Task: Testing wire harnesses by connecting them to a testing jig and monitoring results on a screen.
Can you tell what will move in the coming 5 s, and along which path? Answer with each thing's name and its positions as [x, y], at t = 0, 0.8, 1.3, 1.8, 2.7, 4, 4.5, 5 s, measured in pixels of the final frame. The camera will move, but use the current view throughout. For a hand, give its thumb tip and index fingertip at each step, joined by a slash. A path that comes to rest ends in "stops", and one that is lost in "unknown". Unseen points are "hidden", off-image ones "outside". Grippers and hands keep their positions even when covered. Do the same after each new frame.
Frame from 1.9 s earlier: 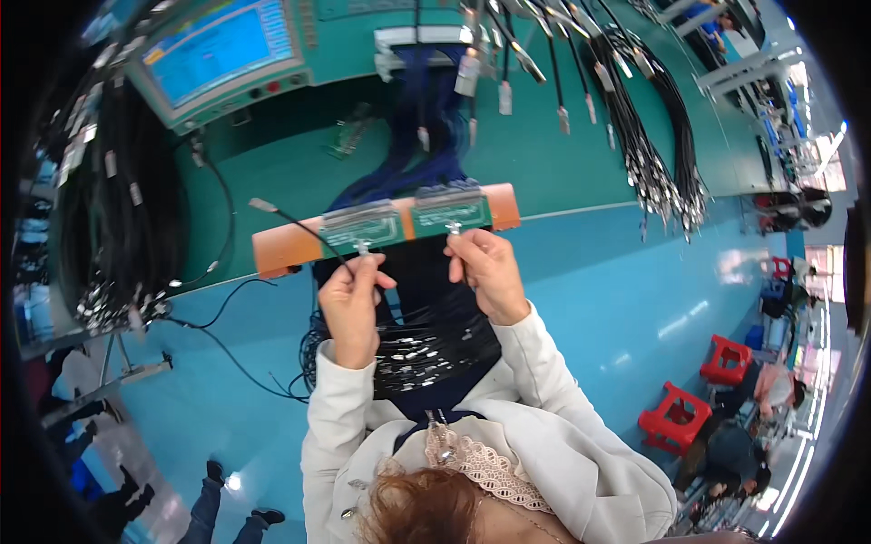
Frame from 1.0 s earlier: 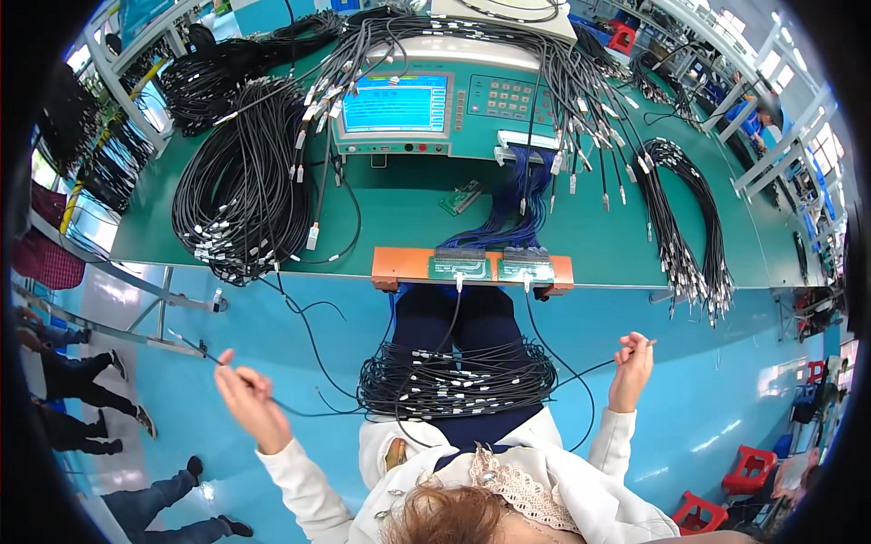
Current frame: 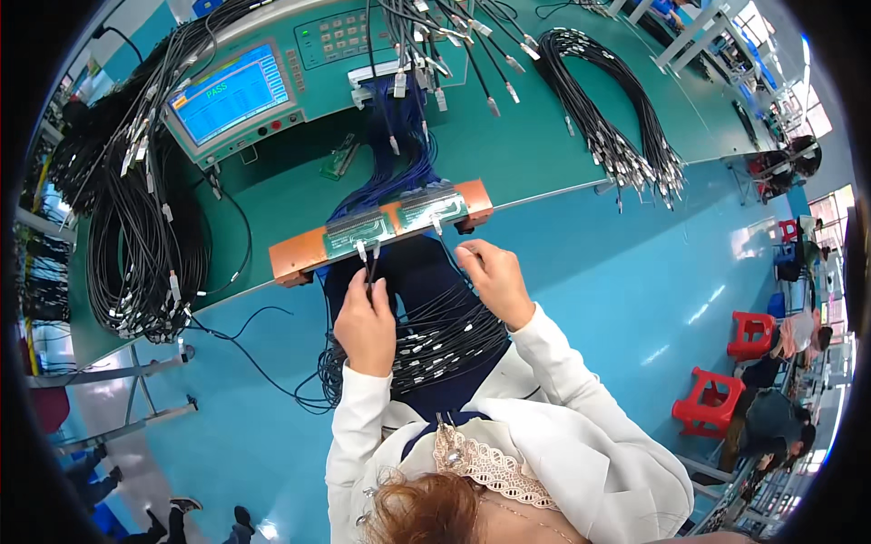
black cable with metal plugs: [429, 397] [424, 414] [446, 369] [425, 369] [435, 365] [419, 358] [383, 407] [383, 407]
black cable with metal plugs: hidden hidden hidden hidden hidden hidden [167, 270] [154, 253]
left hand: [374, 284]/[366, 276] [258, 346]/[265, 334] [373, 276]/[384, 279] [217, 364]/[226, 355] unknown
right hand: [463, 250]/[463, 249] [491, 235]/[481, 247] [434, 270]/[429, 281] [570, 254]/[560, 260] [447, 239]/[434, 252] [437, 233]/[426, 244] [488, 237]/[483, 243] [232, 307]/[234, 295]

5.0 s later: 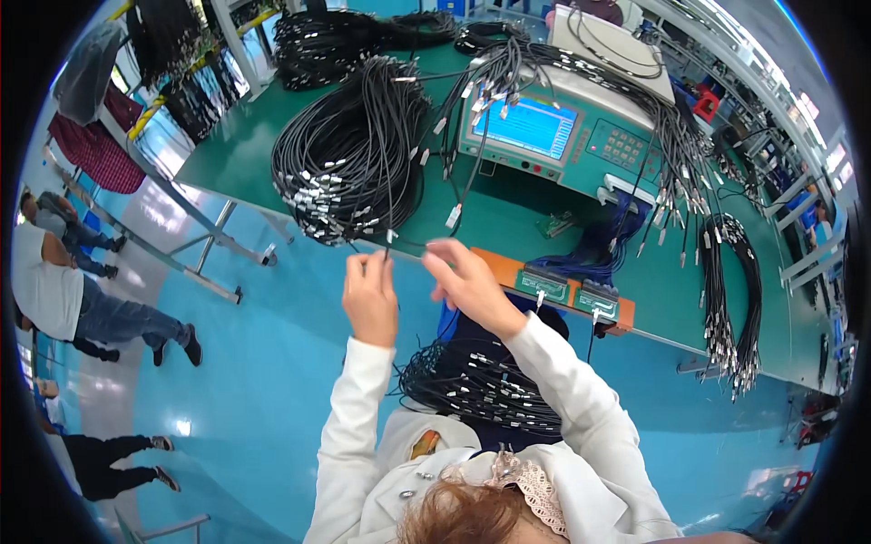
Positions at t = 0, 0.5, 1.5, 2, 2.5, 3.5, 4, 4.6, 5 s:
black cable with metal plugs: [510, 405] [510, 405] [503, 429] [509, 425] hidden hidden hidden hidden hidden
black cable with metal plugs: [388, 170] [407, 187] [514, 352] [388, 419] [493, 394] [539, 408] stops
left hand: [387, 265]/[382, 256] [327, 305]/[349, 302] [532, 327]/[527, 325] [315, 348]/[309, 324] [208, 326]/[217, 306] [532, 325]/[542, 324] [530, 319]/[540, 313] [532, 314]/[542, 314] [533, 310]/[543, 309]
right hand: [430, 262]/[427, 255] [403, 288]/[400, 308] [584, 333]/[580, 337] [653, 404]/[655, 409] [652, 400]/[641, 394] [591, 327]/[577, 326] stops

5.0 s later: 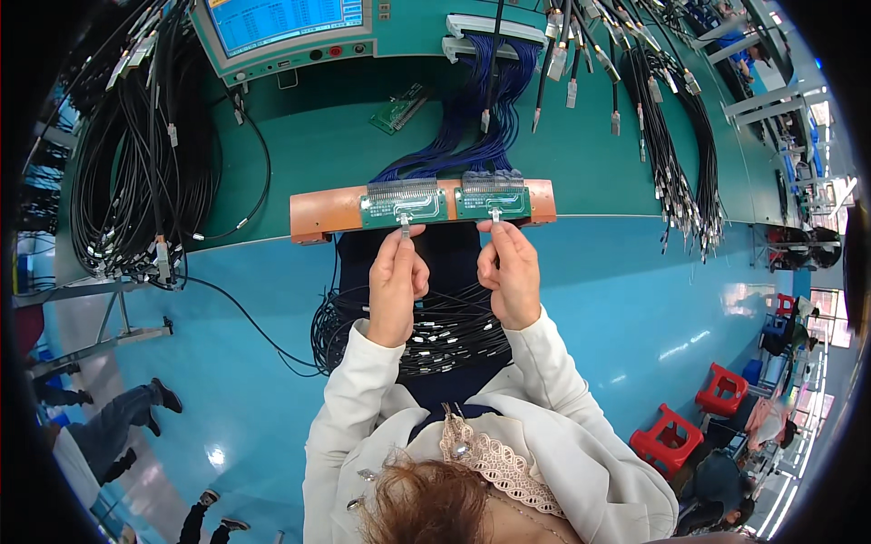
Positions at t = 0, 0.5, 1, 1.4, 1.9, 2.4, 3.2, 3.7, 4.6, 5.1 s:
black cable with metal plugs: [452, 370] [452, 364] [449, 379] [431, 395] [431, 395] [445, 372] [499, 479] outside [437, 396] [440, 389]
left hand: [408, 238]/[424, 229] [403, 232]/[421, 238] [249, 278]/[241, 278] [168, 273]/[175, 273] [158, 305]/[162, 300] [406, 243]/[424, 247] [442, 522]/[441, 498] [256, 487]/[230, 464] [393, 259]/[408, 270] [400, 248]/[418, 257]
right hand: [500, 226]/[483, 226] [494, 223]/[478, 228] [532, 226]/[523, 231] [275, 264]/[277, 260] [256, 308]/[263, 300] [498, 241]/[500, 242] [678, 513]/[632, 490] [713, 358]/[682, 341] [499, 230]/[482, 239] [497, 225]/[482, 232]

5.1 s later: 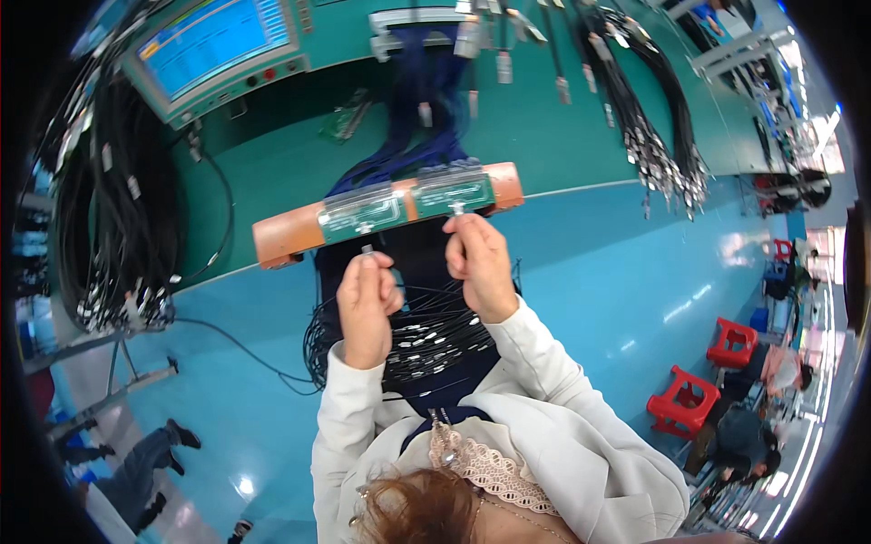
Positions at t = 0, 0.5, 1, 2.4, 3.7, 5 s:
black cable with metal plugs: [429, 394] [429, 392] [429, 390] [371, 428] [446, 416] hidden
black cable with metal plugs: hidden hidden hidden [236, 340] [366, 389] [423, 401]

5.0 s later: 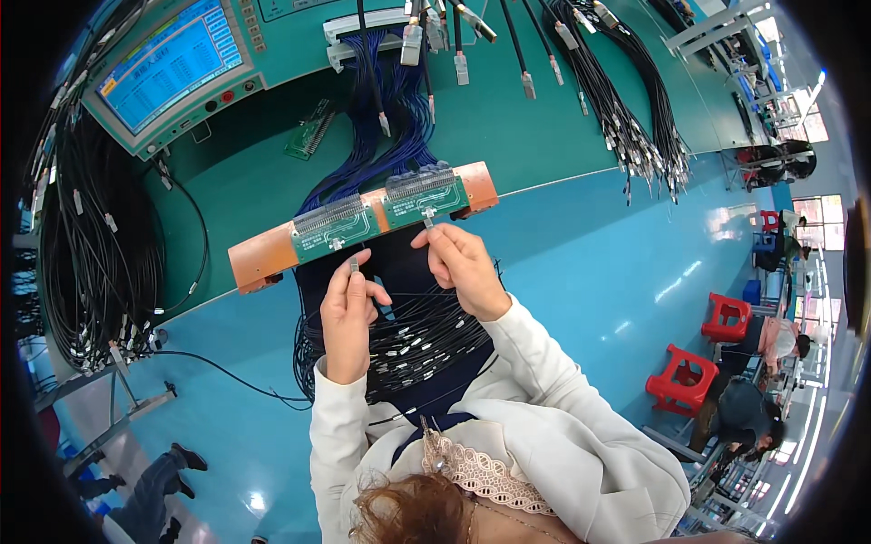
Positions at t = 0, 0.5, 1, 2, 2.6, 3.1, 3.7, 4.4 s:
black cable with metal plugs: [415, 409] [417, 411] [422, 408] [432, 391] [404, 389] [404, 389] [404, 389] [430, 399]
black cable with metal plugs: hidden hidden hidden hidden [49, 285] [239, 434] [309, 452] [411, 427]
left hand: [358, 273]/[368, 253] [355, 270]/[369, 254] [348, 264]/[361, 246] [238, 320]/[231, 314] [87, 348]/[86, 351] [206, 460]/[202, 447] [115, 480]/[118, 481] [367, 327]/[375, 323]

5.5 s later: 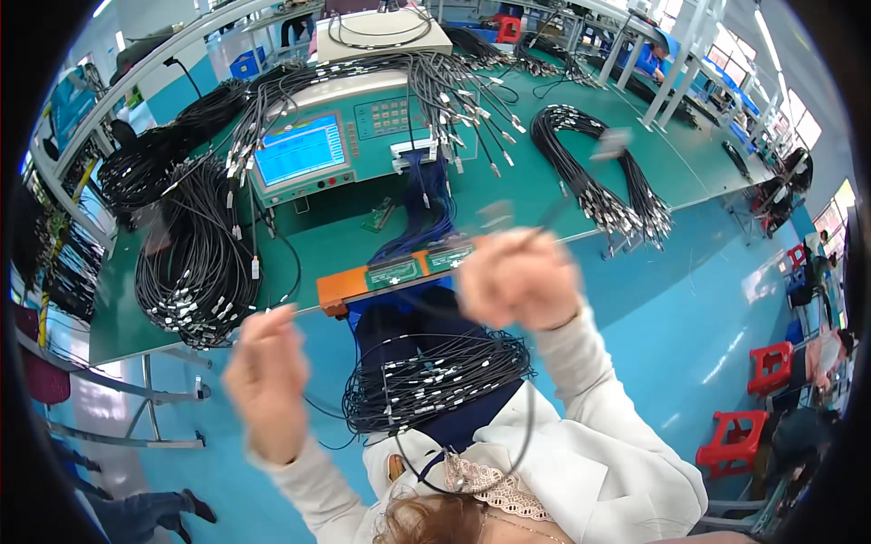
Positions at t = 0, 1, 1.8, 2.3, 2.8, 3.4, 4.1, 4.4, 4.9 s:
black cable with metal plugs: [429, 310] [430, 416] [452, 400] [459, 400] [458, 399] [457, 402] [470, 398] stops
black cable with metal plugs: [463, 492] [478, 435] [471, 402] [465, 400] [463, 398] [464, 394] [460, 408] [447, 401] [420, 405]
left hand: [259, 341]/[275, 315] [286, 360]/[298, 359] [397, 316]/[403, 318] [405, 311]/[410, 311] [398, 306]/[409, 310] [396, 303]/[403, 305] [387, 306]/[391, 304] [288, 347]/[292, 337] [193, 406]/[194, 393]
right hand: [527, 268]/[525, 291] [527, 275]/[522, 285] [464, 285]/[460, 297] [466, 281]/[461, 293] [466, 281]/[460, 294] [461, 279]/[455, 291] [481, 274]/[475, 282] [568, 265]/[553, 264] [604, 273]/[594, 267]

